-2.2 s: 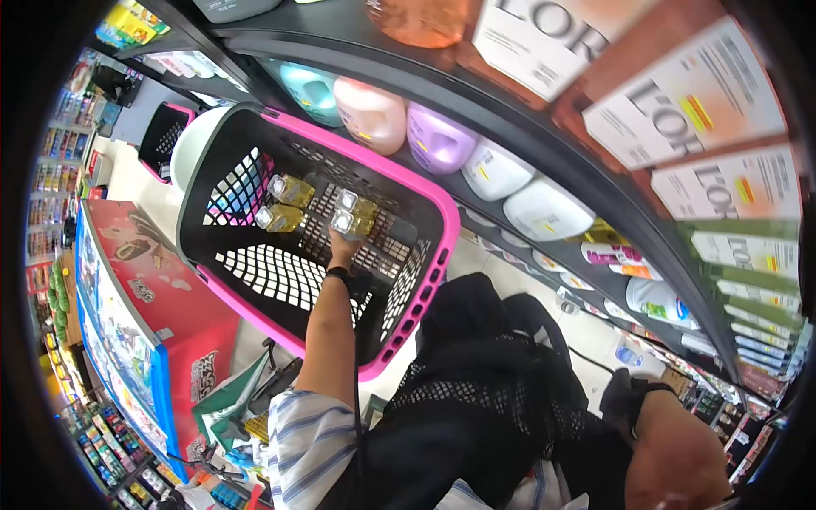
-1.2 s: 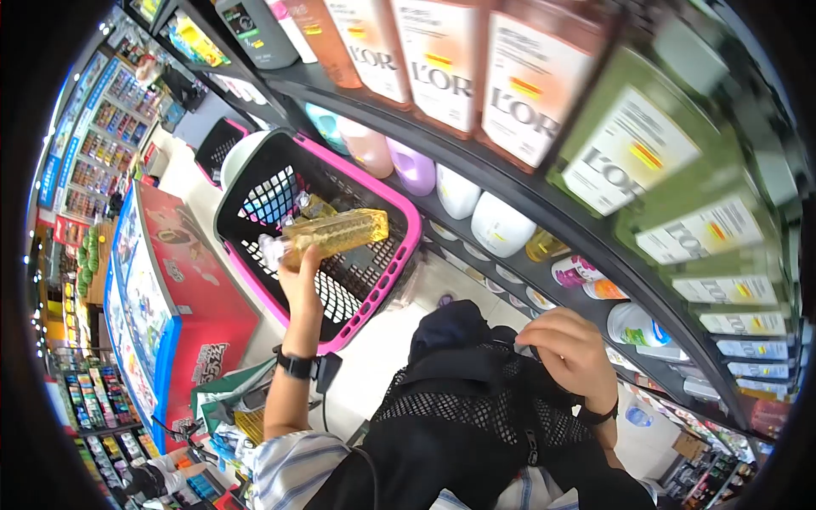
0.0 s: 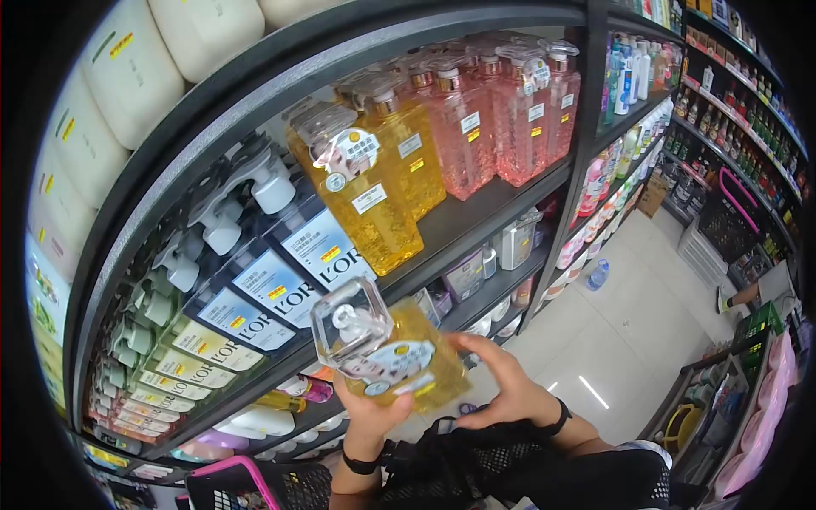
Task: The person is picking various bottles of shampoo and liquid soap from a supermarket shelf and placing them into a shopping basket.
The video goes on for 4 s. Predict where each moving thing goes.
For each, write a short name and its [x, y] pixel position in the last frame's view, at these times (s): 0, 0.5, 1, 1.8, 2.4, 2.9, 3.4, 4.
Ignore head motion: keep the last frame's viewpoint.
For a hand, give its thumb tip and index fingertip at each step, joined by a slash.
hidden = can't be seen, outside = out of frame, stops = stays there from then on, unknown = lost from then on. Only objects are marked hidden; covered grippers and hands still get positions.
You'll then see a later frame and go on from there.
yellow pump bottle: [395, 357] [463, 178] [423, 157] [408, 156] stops
yellow pump bottle: [280, 480] [280, 480] [280, 480] [280, 480] [280, 480] [278, 480] [238, 488] [215, 476]
left hand: [407, 395]/[369, 341] [430, 383]/[424, 352] [388, 414]/[385, 395] [304, 453]/[301, 441] [264, 504]/[264, 507] [286, 477]/[269, 482] [245, 493]/[234, 482] [187, 461]/[194, 442]
right hand: [457, 420]/[449, 339] [443, 248]/[498, 180] [441, 229]/[446, 185] [447, 240]/[441, 230] [329, 439]/[319, 430] [455, 444]/[457, 436] [387, 436]/[382, 426] [275, 495]/[222, 448]

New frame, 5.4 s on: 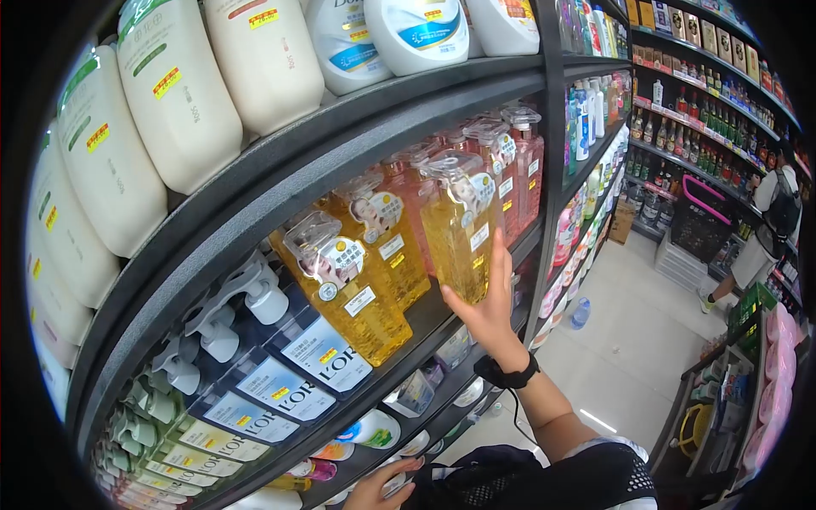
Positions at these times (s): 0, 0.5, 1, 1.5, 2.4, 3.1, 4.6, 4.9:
yellow pump bottle: [462, 229] [409, 248] [407, 256] stops
yellow pump bottle: outside outside outside outside outside outside [468, 218] [450, 217]
left hand: [409, 487]/[409, 461] [408, 488]/[406, 465] [372, 498]/[370, 480] outside outside outside outside/[427, 491] outside/[420, 492]
right hand: [447, 287]/[502, 228] [420, 304]/[450, 250] [420, 396]/[412, 397] outside outside outside [455, 263]/[512, 215] [473, 270]/[476, 240]

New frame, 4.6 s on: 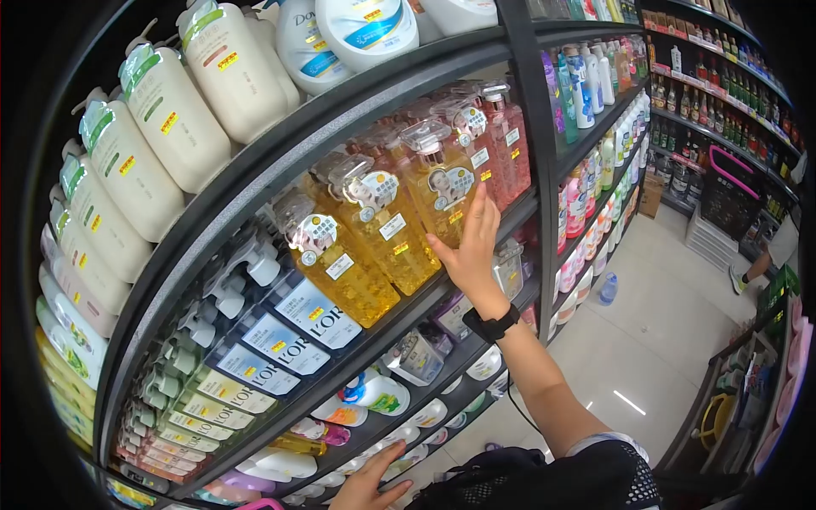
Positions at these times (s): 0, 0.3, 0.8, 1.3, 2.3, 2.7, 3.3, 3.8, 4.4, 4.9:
yellow pump bottle: [445, 191] [429, 190] [421, 189] hidden hidden hidden hidden hidden hidden [405, 172]
yellow pump bottle: outside outside outside outside outside outside outside outside [296, 448] [453, 240]
left hand: [408, 486]/[400, 447] [406, 480]/[399, 450] [406, 473]/[403, 444] [380, 489]/[376, 466] outside outside outside outside [286, 458]/[269, 444] [385, 449]/[366, 400]
right hand: [431, 233]/[481, 185] [453, 240]/[447, 210] [434, 229]/[437, 219] [440, 231]/[440, 223] [427, 484]/[430, 481] [395, 495]/[403, 494] [359, 476]/[363, 474] [359, 473]/[354, 469] [336, 488]/[327, 426] [434, 289]/[489, 232]

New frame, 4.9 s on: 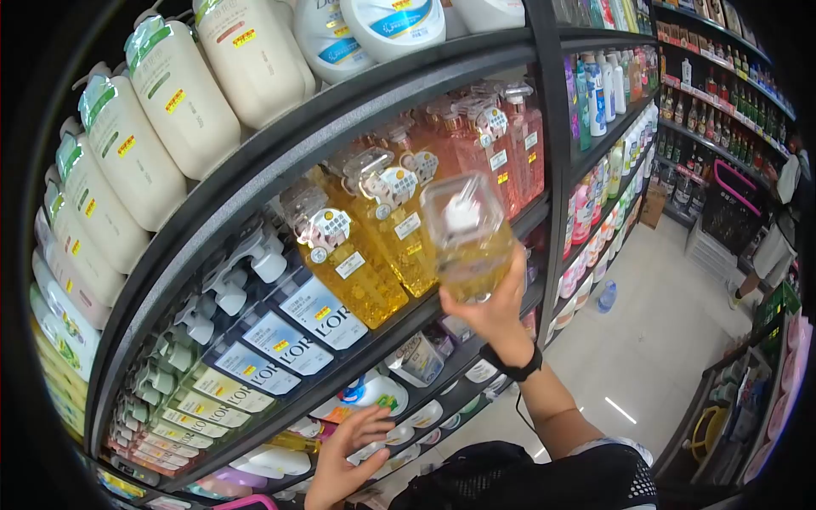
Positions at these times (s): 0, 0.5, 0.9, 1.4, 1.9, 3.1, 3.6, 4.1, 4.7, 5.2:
yellow pump bottle: [469, 242] [444, 189] [431, 191] [430, 202] stops
blue L'Oreal pump bottle: [318, 306] [318, 306] [318, 306] [318, 306] [325, 309] [283, 505] outside outside outside outside
left hand: [389, 455]/[371, 404] [381, 448]/[365, 413] [391, 460]/[386, 431] [354, 488]/[350, 464] [337, 498]/[334, 478] outside/[270, 503] outside outside outside outside
right hand: [445, 291]/[507, 235] [444, 229]/[477, 185] [450, 246]/[452, 221] [272, 317]/[280, 259] [286, 334]/[303, 291] outside/[277, 486] outside outside/[347, 506] outside [392, 493]/[391, 491]

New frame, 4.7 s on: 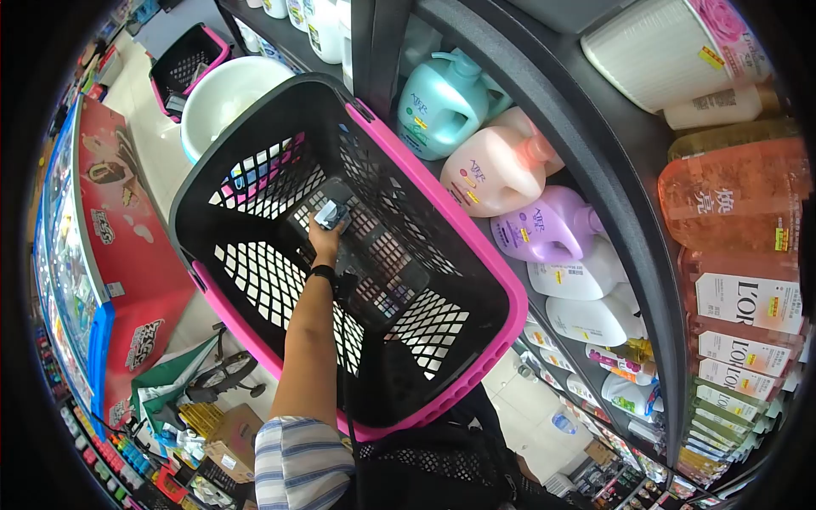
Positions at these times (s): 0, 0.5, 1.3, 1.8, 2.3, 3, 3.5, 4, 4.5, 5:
blue L'Oreal pump bottle: [708, 452] [708, 452] [708, 452] hidden hidden [621, 490] [376, 378] [333, 264] [320, 254] [322, 253]
left hand: [341, 222]/[321, 211] [376, 243]/[373, 258] outside unknown
right hand: [504, 453]/[500, 453] [530, 413]/[528, 406] [668, 472]/[679, 471] unknown

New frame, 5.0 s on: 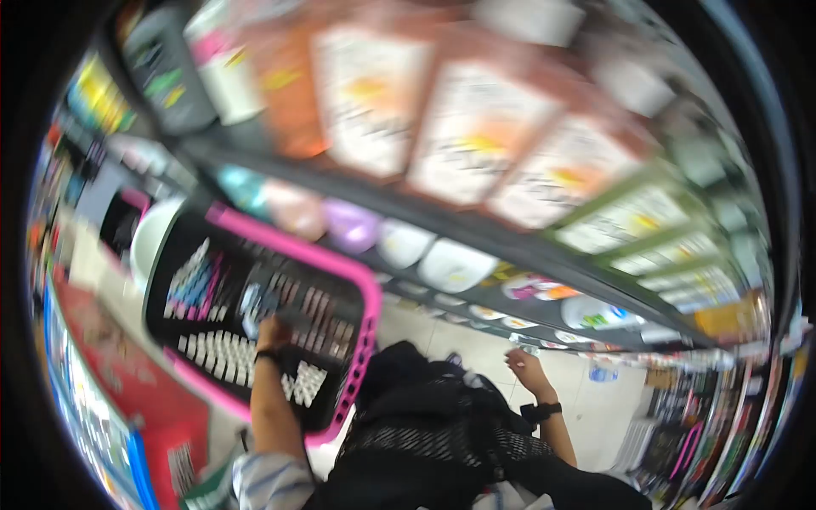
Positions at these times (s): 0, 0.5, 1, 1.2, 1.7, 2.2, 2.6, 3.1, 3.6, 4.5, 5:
blue L'Oreal pump bottle: [719, 297] [719, 297] [720, 294] [727, 300] [734, 302] [696, 365] [508, 446] [262, 320] [281, 305] hidden hidden
left hand: [285, 328]/[282, 326] [446, 317]/[418, 337] [587, 371]/[573, 370] [587, 374]/[574, 373] [570, 382]/[555, 380] [592, 392]/[580, 378] [493, 449]/[466, 417] [270, 315]/[242, 304] [291, 308]/[274, 307] [277, 285]/[287, 284] [542, 371]/[529, 373]
right hand: [509, 360]/[506, 355] [682, 334]/[701, 328] [695, 303]/[717, 295] [703, 307]/[727, 292] [720, 302]/[737, 281] [674, 381]/[691, 330] [510, 436]/[518, 403] [436, 334]/[427, 326] [516, 409]/[514, 409] [498, 382]/[496, 379] [658, 350]/[672, 339]

